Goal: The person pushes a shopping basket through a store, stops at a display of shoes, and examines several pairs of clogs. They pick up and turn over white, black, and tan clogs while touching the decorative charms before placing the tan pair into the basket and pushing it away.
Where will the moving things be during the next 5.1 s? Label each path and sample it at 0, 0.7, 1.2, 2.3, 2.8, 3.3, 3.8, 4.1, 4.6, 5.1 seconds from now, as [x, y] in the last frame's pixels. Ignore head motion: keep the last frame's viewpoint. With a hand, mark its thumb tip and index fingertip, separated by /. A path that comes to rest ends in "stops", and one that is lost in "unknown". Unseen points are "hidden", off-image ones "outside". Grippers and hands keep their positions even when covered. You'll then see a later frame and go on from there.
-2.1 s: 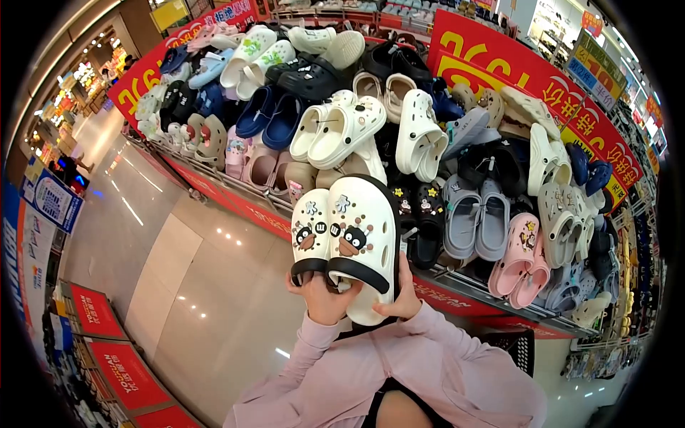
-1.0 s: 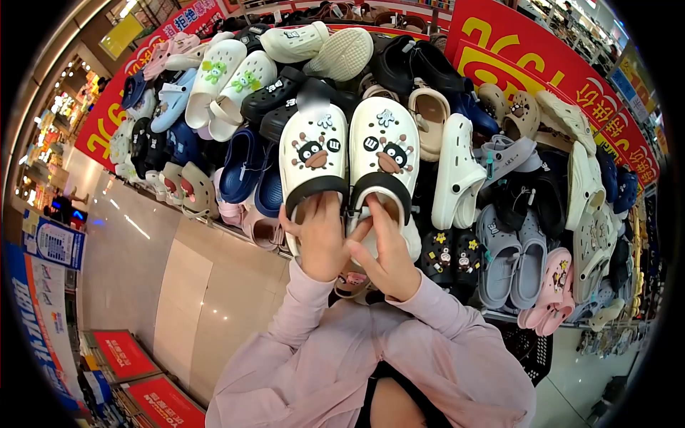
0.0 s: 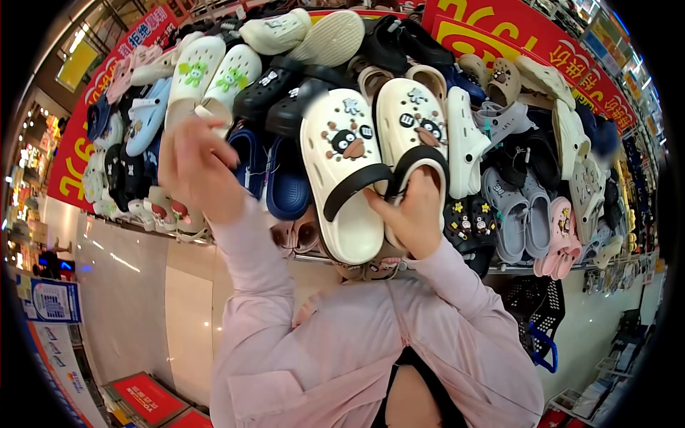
white clogs with black straps and cartoon charms: [375, 169] [420, 159] [407, 163] [403, 176] [471, 158] [416, 170] [415, 169] [420, 166] [441, 132] [459, 122]
black clogs with white charms: [287, 98] [287, 98] [290, 93] [294, 86] [289, 115] [313, 193] [312, 191] [293, 177] [291, 132] [278, 115]
left hand: [186, 129]/[205, 127] [282, 124]/[231, 120] [307, 105]/[281, 114] [240, 121]/[229, 97] [198, 165]/[199, 97] [282, 143]/[280, 109] [323, 239]/[292, 219] [288, 191]/[269, 176] [293, 153]/[263, 145] [303, 149]/[262, 150]
right hand: [371, 192]/[399, 168] [447, 179]/[455, 168] [412, 196]/[427, 181] [417, 202]/[432, 182] [469, 171]/[478, 152] [442, 181]/[449, 164] [437, 184]/[445, 169] [439, 184]/[447, 173] [449, 154]/[459, 151] [438, 154]/[472, 145]

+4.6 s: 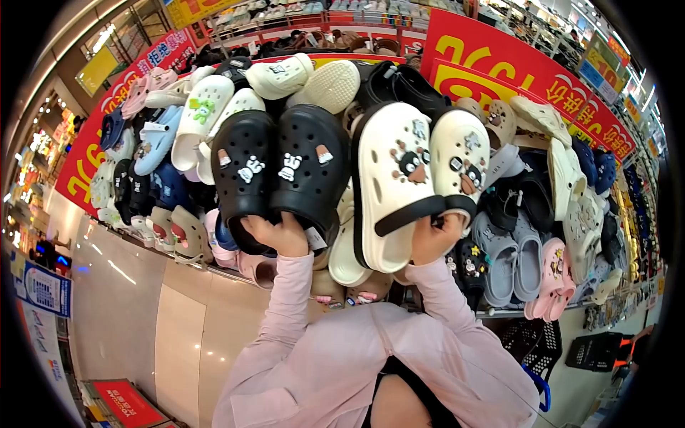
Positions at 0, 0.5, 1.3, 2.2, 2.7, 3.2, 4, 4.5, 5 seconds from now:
white clogs with black straps and cartoon charms: [420, 182] [432, 173] [414, 178] [418, 192] [459, 212] [456, 227] [449, 256] [466, 262] [444, 264]
black clogs with white charms: [280, 177] [268, 160] [268, 161] [287, 146] [287, 146] [287, 146] [287, 141] [241, 123] [276, 233]
left hand: [279, 197]/[253, 188] [286, 195]/[250, 192] [277, 190]/[248, 186] [344, 204]/[343, 188] [350, 220]/[354, 208] [346, 223]/[354, 209] [300, 131]/[279, 125] [222, 133]/[233, 121] [299, 270]/[311, 259]
right hand: [427, 203]/[437, 200] [410, 204]/[443, 196] [388, 202]/[407, 194] [423, 209]/[435, 201] [473, 222]/[461, 214] [457, 260]/[447, 253] [426, 272]/[416, 266] [427, 274]/[418, 267] [409, 287]/[399, 281]

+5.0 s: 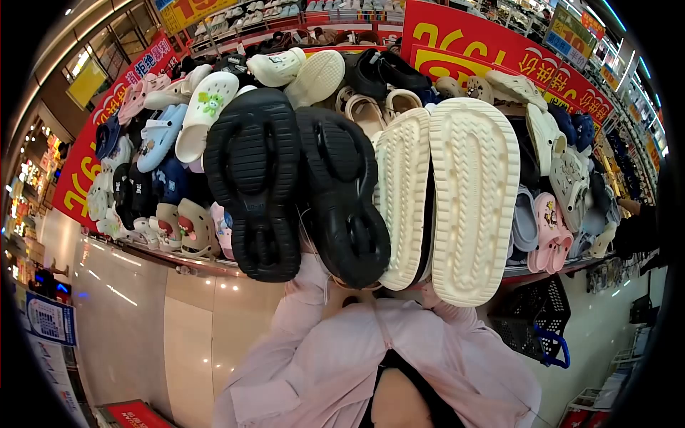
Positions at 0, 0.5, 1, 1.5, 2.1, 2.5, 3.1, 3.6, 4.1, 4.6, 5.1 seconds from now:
white clogs with black straps and cartoon charms: [447, 201] [453, 205] [471, 212] [476, 201] [381, 91] [375, 98] [368, 97] [377, 96] [416, 97] stops
black clogs with white charms: [294, 190] [266, 149] [277, 127] [283, 125] stops
black shopping basket with blue handle: [533, 316] [533, 316] [533, 316] [533, 316] [533, 316] [533, 316] [533, 316] [533, 316] [533, 316] [533, 316] [546, 321]
left hand: [319, 221]/[329, 211] [284, 160]/[289, 150] [296, 117]/[280, 116] [404, 192]/[396, 159] [404, 190]/[393, 167] [404, 187]/[392, 165] [402, 184]/[392, 163] [402, 185]/[393, 164] [401, 185]/[391, 164] [402, 186]/[389, 162] [424, 182]/[408, 153]
right hand: [420, 227]/[410, 224] [450, 234]/[441, 231] [481, 229]/[473, 226] [477, 211]/[469, 208] [389, 85]/[402, 84] [378, 91]/[395, 81] [379, 92]/[402, 75] [385, 93]/[400, 88] [429, 127]/[451, 108] [534, 331]/[550, 324] [543, 356]/[563, 347]

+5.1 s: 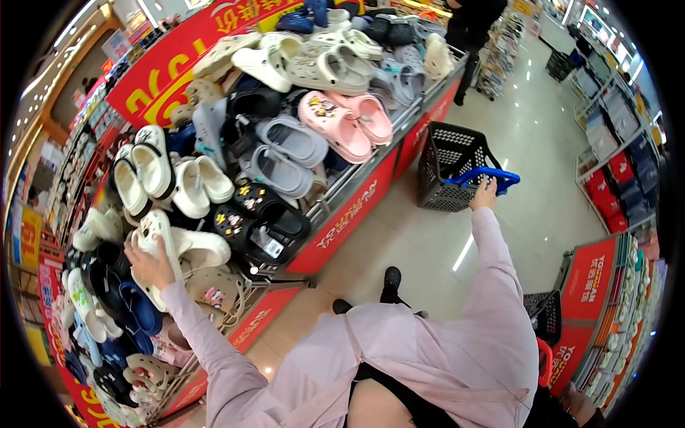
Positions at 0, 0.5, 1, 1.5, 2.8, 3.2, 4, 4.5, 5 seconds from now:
black shopping basket with blue handle: [455, 167] [466, 163] [470, 174] [457, 231] [429, 245] [433, 229] [411, 235] [407, 240] [405, 241]
left hand: [157, 237]/[134, 235] [279, 189]/[264, 179] [422, 228]/[419, 213] [425, 277]/[435, 256] [373, 267]/[365, 260] [388, 244]/[388, 249] [363, 213]/[361, 220] [352, 211]/[338, 204] [348, 213]/[335, 208]
right hand: [473, 201]/[485, 175] [485, 173]/[485, 165] [469, 203]/[471, 197] [433, 267]/[435, 260] [411, 305]/[415, 304] [424, 288]/[427, 282] [440, 265]/[448, 259] [430, 278]/[440, 269] [430, 279]/[438, 273]

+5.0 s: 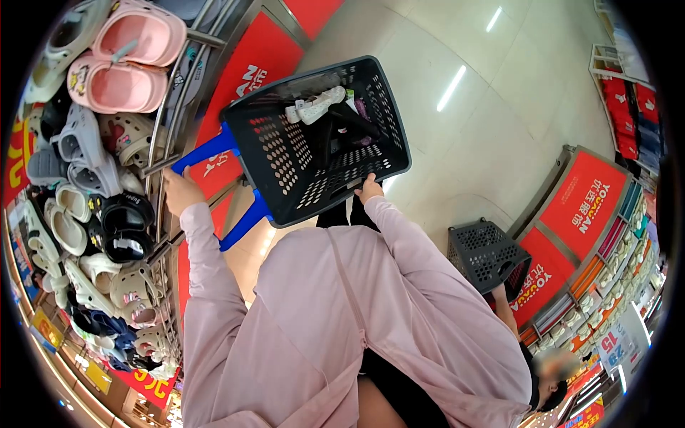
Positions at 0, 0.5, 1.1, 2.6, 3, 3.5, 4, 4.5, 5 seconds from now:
black shopping basket with blue handle: [316, 139] [316, 143] [315, 162] [259, 238] [277, 231] [260, 276] [236, 300] [222, 317] [219, 327]
left hand: [186, 166]/[168, 170] [200, 190]/[179, 190] [245, 211]/[221, 207] [365, 267]/[365, 271] [392, 233]/[401, 227] [356, 237]/[351, 226] [284, 261]/[276, 262] [246, 279]/[246, 277] [233, 291]/[234, 289]
right hand: [355, 192]/[370, 180] [344, 197]/[346, 193] [286, 261]/[295, 248] [371, 277]/[371, 266] [399, 248]/[392, 237] [335, 228]/[324, 218] [270, 258]/[257, 254] [229, 287]/[221, 281] [218, 304]/[210, 297]

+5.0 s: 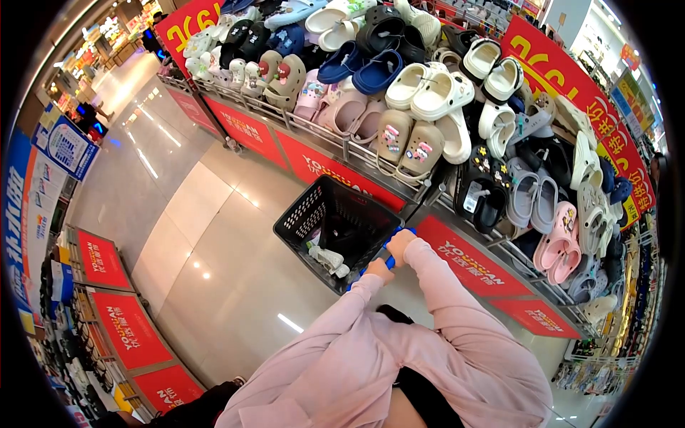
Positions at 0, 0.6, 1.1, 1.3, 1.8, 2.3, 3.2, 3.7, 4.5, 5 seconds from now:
black clogs with white charms: [390, 34] [390, 34] [390, 34] [390, 34] [390, 34] [390, 34] [390, 34] [387, 35] [385, 37] [402, 12]
black shopping basket with blue handle: [336, 233] [305, 194] [292, 175] [291, 170] [280, 162] [257, 153] [268, 107] stops
left hand: [394, 275]/[382, 267] [344, 233]/[335, 232] [320, 216]/[313, 216] [315, 213]/[308, 214] [301, 201]/[294, 202] [280, 185]/[273, 186] [313, 85]/[307, 80] [377, 61]/[353, 34] [376, 61]/[353, 35] [368, 52]/[355, 34]
right hand: [397, 263]/[399, 253] [346, 220]/[348, 212] [323, 204]/[323, 199] [319, 201]/[319, 197] [305, 189]/[305, 186] [280, 178]/[286, 172] [397, 47]/[406, 44] [389, 40]/[404, 42] [396, 31]/[399, 33] [414, 25]/[425, 25]

